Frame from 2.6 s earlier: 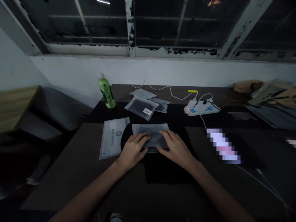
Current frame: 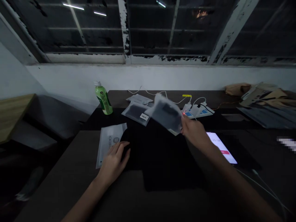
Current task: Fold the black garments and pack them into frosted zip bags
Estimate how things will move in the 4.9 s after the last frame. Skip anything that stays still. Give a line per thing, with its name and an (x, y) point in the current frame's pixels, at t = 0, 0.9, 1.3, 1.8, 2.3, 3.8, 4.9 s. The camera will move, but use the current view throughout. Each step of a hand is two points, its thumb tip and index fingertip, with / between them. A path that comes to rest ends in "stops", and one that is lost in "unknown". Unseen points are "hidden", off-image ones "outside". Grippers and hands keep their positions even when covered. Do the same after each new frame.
frosted zip bag with plain side: (166, 115) (161, 107) stops
black garment: (160, 156) (158, 154) (159, 158) (162, 178) (163, 174) (159, 159) (160, 180)
left hand: (129, 150)/(130, 143) (133, 128)/(136, 125) (126, 135)/(128, 134) (127, 183)/(131, 183) (158, 191)/(162, 170) (134, 170)/(138, 158) (123, 150)/(122, 154)
right hand: (182, 121)/(179, 121) (178, 128)/(175, 128) (190, 139)/(191, 140) (202, 174)/(199, 176) (190, 154)/(191, 154) (158, 176)/(150, 169) (160, 168)/(159, 164)

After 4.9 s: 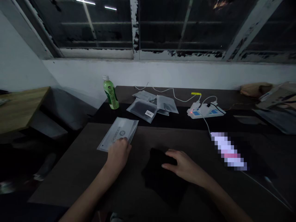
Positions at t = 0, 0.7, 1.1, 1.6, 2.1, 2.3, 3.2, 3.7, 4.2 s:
frosted zip bag with ROCKBROS logo: (119, 134) (167, 146) (163, 141) (160, 139) (159, 138) (156, 136) (153, 135) (152, 139) (153, 138)
black garment: (162, 176) (173, 187) (166, 173) (164, 167) (161, 162) (161, 159) (162, 156) (162, 156) (159, 153)
left hand: (127, 143)/(126, 147) (150, 165)/(165, 151) (150, 158)/(163, 148) (148, 153)/(153, 148) (145, 155)/(154, 148) (144, 155)/(156, 146) (153, 164)/(157, 146) (150, 155)/(156, 158) (149, 158)/(153, 141)
right hand: (163, 164)/(162, 161) (179, 185)/(169, 178) (171, 157)/(162, 151) (162, 151)/(163, 148) (164, 176)/(162, 159) (165, 164)/(163, 154) (181, 154)/(165, 146) (174, 151)/(168, 147) (172, 159)/(166, 143)

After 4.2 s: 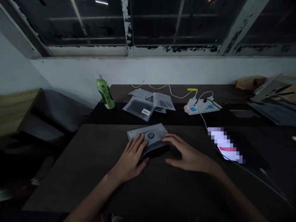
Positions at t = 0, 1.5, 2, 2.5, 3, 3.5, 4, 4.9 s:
frosted zip bag with ROCKBROS logo: (149, 138) (145, 137) (148, 140) (148, 141) (147, 139) (148, 127) stops
left hand: (146, 157)/(149, 141) (140, 158)/(141, 165) (140, 161)/(141, 169) (126, 156)/(125, 162) (146, 147)/(150, 135) (147, 134)/(149, 124) (146, 149)/(150, 140) (143, 150)/(149, 139)
right hand: (169, 158)/(163, 141) (148, 163)/(143, 160) (153, 162)/(149, 161) (173, 154)/(170, 145) (159, 144)/(151, 135) (162, 130)/(156, 123) (155, 147)/(149, 136) (156, 146)/(149, 135)

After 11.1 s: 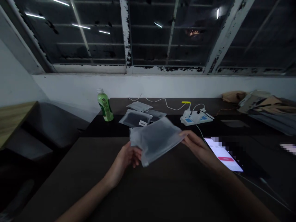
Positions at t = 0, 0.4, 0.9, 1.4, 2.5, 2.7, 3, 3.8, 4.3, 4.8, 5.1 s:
frosted zip bag with plain side: (156, 139) (158, 157) (159, 157) (153, 176) (155, 192) (159, 192) (156, 200) (129, 192) (101, 192) stops
black garment: hidden hidden hidden hidden hidden hidden hidden (173, 196) (175, 182) (171, 177) (159, 178)
left hand: (132, 142)/(143, 157) (150, 188)/(151, 188) (153, 184)/(156, 188) (130, 202)/(130, 210) (124, 185)/(125, 187) (138, 187)/(140, 199) (131, 184)/(135, 201) (109, 185)/(106, 194) (109, 189)/(108, 182) (173, 190)/(176, 186) (139, 189)/(132, 180)
right hand: (186, 136)/(179, 136) (174, 177)/(172, 178) (157, 184)/(156, 194) (184, 177)/(185, 187) (178, 186)/(177, 195) (169, 186)/(171, 199) (165, 193)/(162, 196) (182, 180)/(182, 190) (198, 178)/(194, 181) (197, 183)/(188, 178) (187, 189)/(183, 182)

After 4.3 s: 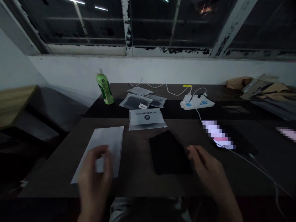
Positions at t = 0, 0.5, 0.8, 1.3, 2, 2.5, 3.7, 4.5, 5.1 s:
black garment: (169, 154) (166, 149) (155, 150) (153, 152) (155, 158) (155, 155) (161, 166) (153, 162) (155, 160)
left hand: (109, 154)/(108, 149) (167, 159)/(170, 156) (136, 156)/(130, 149) (136, 159)/(142, 150) (122, 143)/(121, 136) (123, 136)/(122, 138) (113, 123)/(117, 126) unknown
right hand: (190, 149)/(187, 153) (189, 153)/(182, 150) (179, 158)/(176, 154) (177, 162)/(174, 158) (191, 143)/(184, 136) (189, 130)/(187, 129) (209, 125)/(200, 124) (168, 156)/(166, 142) (165, 123)/(165, 125)

